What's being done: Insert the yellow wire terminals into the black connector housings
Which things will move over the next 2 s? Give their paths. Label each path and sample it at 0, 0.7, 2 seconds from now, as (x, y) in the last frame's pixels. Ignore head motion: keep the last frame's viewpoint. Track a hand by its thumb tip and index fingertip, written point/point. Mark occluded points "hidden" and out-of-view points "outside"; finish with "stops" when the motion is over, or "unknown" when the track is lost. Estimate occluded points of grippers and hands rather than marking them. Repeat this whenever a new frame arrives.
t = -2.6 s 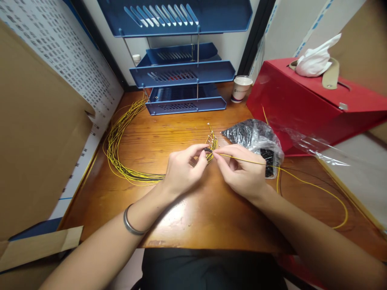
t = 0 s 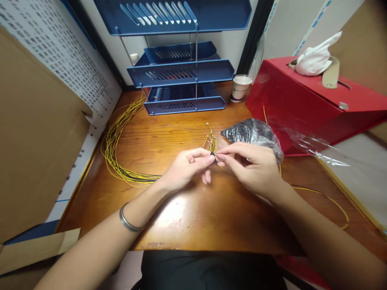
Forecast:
yellow wire with terminal: (314, 192) (302, 191) (287, 196)
right hand: (219, 155)/(217, 158) (219, 155)/(217, 157) (219, 156)/(212, 148)

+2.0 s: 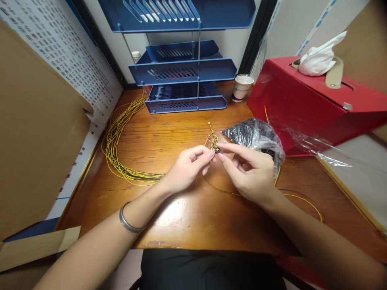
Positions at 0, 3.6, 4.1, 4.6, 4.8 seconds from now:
black connector housing: (217, 150) hidden (237, 166) stops
yellow wire with terminal: (290, 196) (171, 171) (172, 175) (169, 193) (176, 196)
left hand: (218, 152)/(212, 165) (111, 156)/(114, 157) (167, 158)/(169, 153) (171, 174)/(170, 178) (199, 166)/(189, 162)
right hand: (221, 155)/(214, 147) (246, 182)/(246, 190) (237, 171)/(231, 165) (242, 169)/(236, 164) (240, 168)/(235, 168)

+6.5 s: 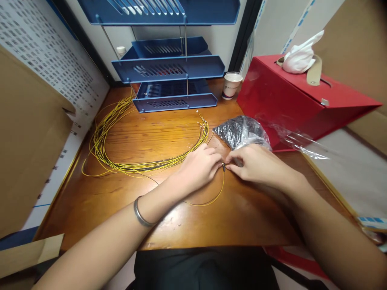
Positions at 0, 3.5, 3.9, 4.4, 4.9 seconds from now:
yellow wire with terminal: (187, 202) (160, 194) stops
yellow wire with terminal: hidden hidden (199, 129) (202, 132) (232, 126)
bundle of yellow and black wires: (102, 156) (102, 156) (102, 156) (102, 156) (109, 151)
left hand: (222, 164)/(220, 164) (197, 127)/(197, 129) (195, 124)/(195, 127) (205, 146)/(204, 141) (187, 149)/(178, 158)
right hand: (231, 164)/(226, 165) (223, 179)/(225, 182) (203, 138)/(203, 124) (202, 131)/(201, 136) (277, 70)/(278, 82)

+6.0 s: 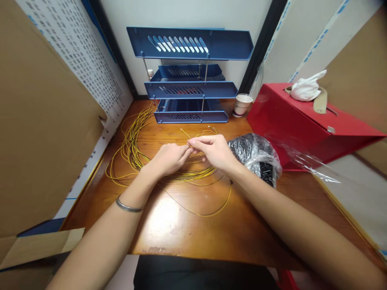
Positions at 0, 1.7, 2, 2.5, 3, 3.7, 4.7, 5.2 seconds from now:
yellow wire with terminal: (190, 143) hidden (208, 165) (218, 179) (229, 162) (199, 158) (205, 143) (209, 144)
left hand: (192, 150)/(189, 153) (182, 147)/(174, 158) (185, 146)/(175, 155) (187, 150)/(177, 157) (177, 155)/(181, 150) (174, 150)/(172, 152) (176, 146)/(172, 150) (175, 146)/(171, 152)

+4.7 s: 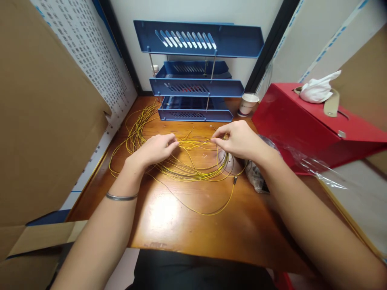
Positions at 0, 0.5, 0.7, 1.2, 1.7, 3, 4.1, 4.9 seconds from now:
yellow wire with terminal: (209, 143) (213, 143) (211, 149) (233, 134) (243, 135) (250, 133) (235, 147) (246, 134)
left hand: (179, 144)/(175, 148) (178, 144)/(174, 150) (179, 141)/(172, 149) (177, 142)/(171, 150) (180, 143)/(175, 134) (183, 129)/(187, 133) (211, 148)/(210, 153) (204, 148)/(193, 154)
right hand: (216, 139)/(211, 142) (219, 141)/(215, 144) (213, 140)/(208, 143) (232, 123)/(227, 125) (242, 115)/(239, 114) (257, 110)/(255, 111) (227, 125)/(224, 127) (248, 113)/(245, 113)

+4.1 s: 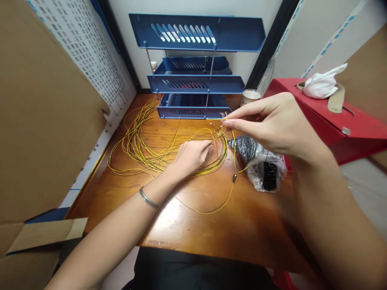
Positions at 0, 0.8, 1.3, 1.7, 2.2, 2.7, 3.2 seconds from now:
yellow wire with terminal: (234, 145) (246, 132) (249, 140) (247, 145) (243, 147) (251, 134) (205, 149)
left hand: (211, 146)/(209, 151) (203, 146)/(192, 152) (199, 138)/(209, 125) (202, 139)/(207, 137) (191, 128)/(195, 131) (191, 130)/(194, 130) (197, 136)/(196, 140)
right hand: (225, 122)/(222, 125) (248, 109)/(245, 109) (241, 120)/(236, 121) (235, 126)/(233, 128) (235, 129)/(232, 131) unknown

